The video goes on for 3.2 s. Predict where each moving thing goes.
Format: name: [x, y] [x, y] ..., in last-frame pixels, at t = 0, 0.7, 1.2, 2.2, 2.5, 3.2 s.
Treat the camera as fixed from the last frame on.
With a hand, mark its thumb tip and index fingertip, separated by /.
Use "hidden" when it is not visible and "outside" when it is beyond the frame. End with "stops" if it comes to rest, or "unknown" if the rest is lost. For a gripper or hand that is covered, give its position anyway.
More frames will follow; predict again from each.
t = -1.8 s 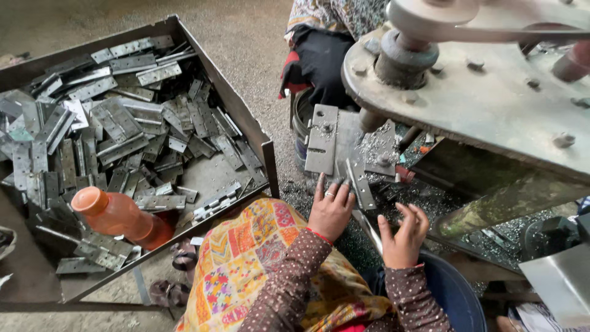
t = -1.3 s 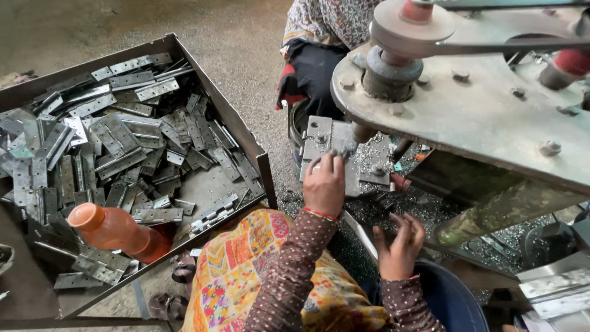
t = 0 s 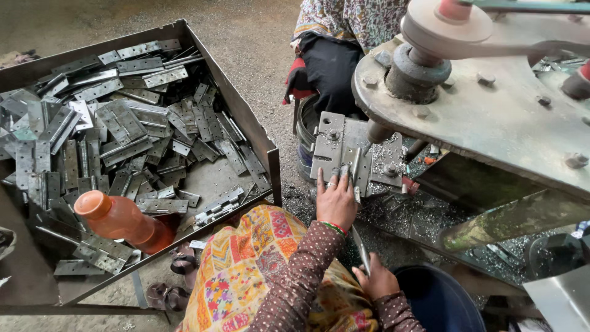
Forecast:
steel butt hinge: [356, 169] [356, 153] [355, 143] [363, 139] [367, 143] [367, 143]
bent metal drill press lever: [360, 247] [361, 247] [360, 247] [374, 240] [378, 231] [400, 240]
left hand: [350, 195]/[347, 177] [350, 182]/[347, 167] [353, 172]/[350, 158] [350, 177]/[350, 170] [264, 189]/[249, 182] [194, 195]/[186, 190]
right hand: [356, 265]/[371, 249] [357, 269]/[373, 253] [356, 266]/[374, 252] [372, 260]/[390, 244] [390, 245]/[397, 233] [406, 252]/[413, 242]

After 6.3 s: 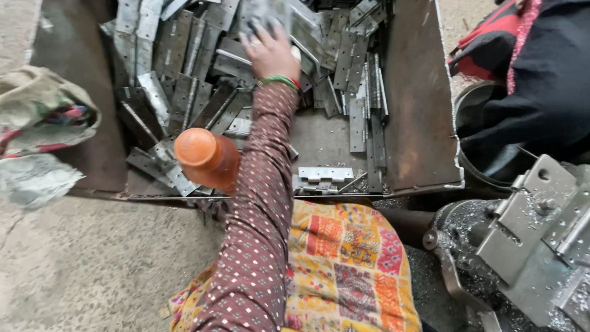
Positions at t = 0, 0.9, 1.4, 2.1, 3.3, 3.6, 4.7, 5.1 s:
steel butt hinge: [265, 17] [317, 145] [314, 143] [407, 243] [536, 273] [536, 273] [540, 240] [544, 243]
bent metal drill press lever: [487, 321] [480, 329] outside outside [436, 316] [441, 310] [457, 311] [445, 311]
left hand: [288, 46]/[268, 15] [302, 156]/[298, 141] [307, 158]/[304, 153] [391, 258]/[396, 237] [498, 296]/[502, 276] [497, 297]/[499, 276] [505, 270]/[507, 245] [504, 274]/[510, 251]

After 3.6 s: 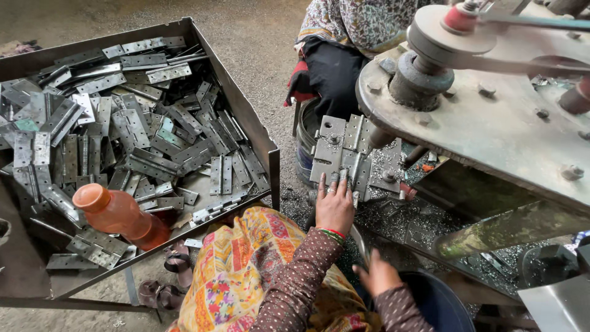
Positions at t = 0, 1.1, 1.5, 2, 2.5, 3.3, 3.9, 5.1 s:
steel butt hinge: [356, 172] [355, 157] [356, 157] [357, 145] [357, 144] [359, 140] [352, 153] [334, 174]
bent metal drill press lever: [359, 243] [364, 235] [360, 242] [358, 244] [355, 246] [363, 239] [357, 230] [372, 244]
left hand: [347, 197]/[345, 186] [350, 183]/[345, 170] [350, 186]/[348, 172] [355, 173]/[351, 159] [352, 176]/[349, 165] [352, 163]/[350, 158] [351, 180]/[348, 173] [344, 190]/[347, 170]
right hand: [354, 266]/[374, 253] [358, 255]/[378, 248] [354, 263]/[373, 253] [354, 264]/[372, 254] [351, 272]/[368, 257] [357, 261]/[378, 254] [366, 243]/[382, 227] [380, 235]/[389, 227]

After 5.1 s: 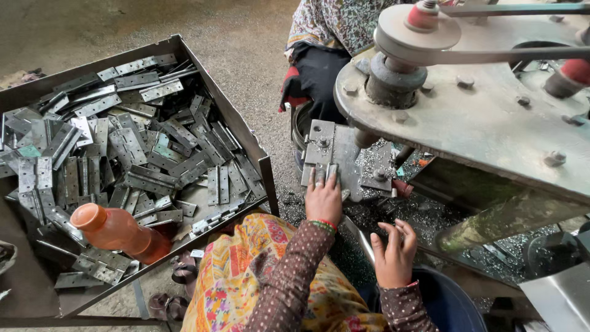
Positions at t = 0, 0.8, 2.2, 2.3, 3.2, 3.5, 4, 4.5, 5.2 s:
steel butt hinge: [325, 175] [346, 172] [347, 148] [348, 149] [356, 144] [338, 138] stops
steel butt hinge: [218, 185] [218, 185] [218, 185] [218, 185] [218, 185] [218, 185] [221, 171] [218, 169] [340, 173]
bent metal drill press lever: [365, 243] [356, 233] [356, 250] [356, 252] [373, 245] [364, 233] [389, 244] [350, 231] [358, 234]
left hand: [335, 190]/[337, 170] [344, 191]/[339, 174] [346, 173]/[343, 162] [347, 178]/[343, 167] [343, 182]/[345, 170] [247, 177]/[234, 168] [225, 183]/[212, 173] [226, 177]/[203, 172] [346, 189]/[336, 176]
right hand: [373, 233]/[382, 225] [362, 246]/[375, 234] [352, 269]/[370, 256] [352, 273]/[368, 259] [371, 260]/[386, 248] [376, 247]/[383, 231] [397, 251]/[404, 241] [361, 242]/[365, 232] [356, 238]/[362, 229]

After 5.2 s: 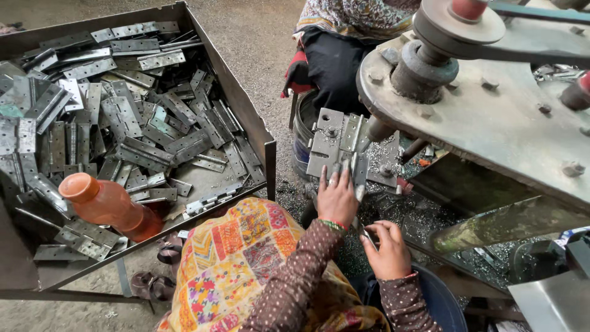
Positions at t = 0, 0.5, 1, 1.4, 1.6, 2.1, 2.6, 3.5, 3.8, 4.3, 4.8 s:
steel butt hinge: [353, 171] [353, 165] [352, 154] [357, 145] [355, 145] [357, 136] [355, 151] [331, 157] [337, 162] [354, 169] [355, 155]
bent metal drill press lever: [365, 233] [354, 245] [354, 250] [362, 231] [353, 250] [358, 241] [358, 227] [369, 239] [368, 238] [357, 242] [363, 231]
left hand: [356, 188]/[347, 174] [349, 185]/[346, 171] [349, 172]/[346, 155] [353, 171]/[350, 162] [352, 170]/[348, 153] [352, 161]/[351, 155] [351, 183]/[348, 180] [350, 180]/[346, 166] [347, 182]/[334, 165] [351, 190]/[347, 172] [349, 182]/[346, 168]
right hand: [364, 238]/[369, 229] [348, 269]/[362, 254] [349, 272]/[366, 257] [358, 256]/[375, 244] [349, 270]/[366, 256] [354, 261]/[371, 251] [365, 239]/[379, 226] [377, 230]/[390, 221] [373, 232]/[385, 223] [356, 256]/[371, 240] [356, 254]/[375, 247]

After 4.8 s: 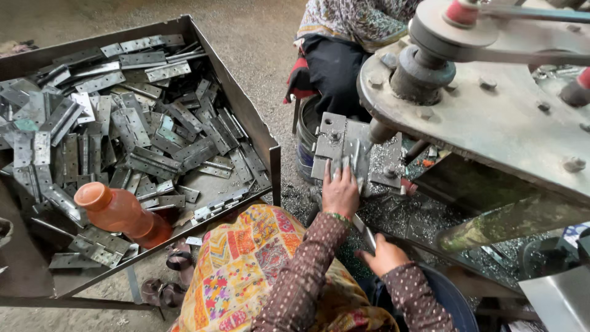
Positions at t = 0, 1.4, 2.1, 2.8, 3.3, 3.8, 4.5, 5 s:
steel butt hinge: [356, 159] [360, 143] [366, 142] [360, 139] stops
steel butt hinge: [195, 154] [195, 154] [195, 154] [195, 154] [197, 143] [206, 155] [356, 182] [353, 168]
bent metal drill press lever: [366, 234] [362, 245] [360, 253] [378, 236] [368, 227] [367, 230] [364, 234] [361, 227]
left hand: [350, 186]/[347, 172] [355, 168]/[353, 161] [360, 169]/[357, 168] [221, 167]/[216, 151] [202, 150]/[202, 147] [215, 167]/[208, 167] [349, 200]/[351, 178] [354, 185]/[347, 174]
right hand: [360, 258]/[379, 250] [357, 264]/[378, 254] [355, 275]/[370, 265] [399, 247]/[405, 237] unknown

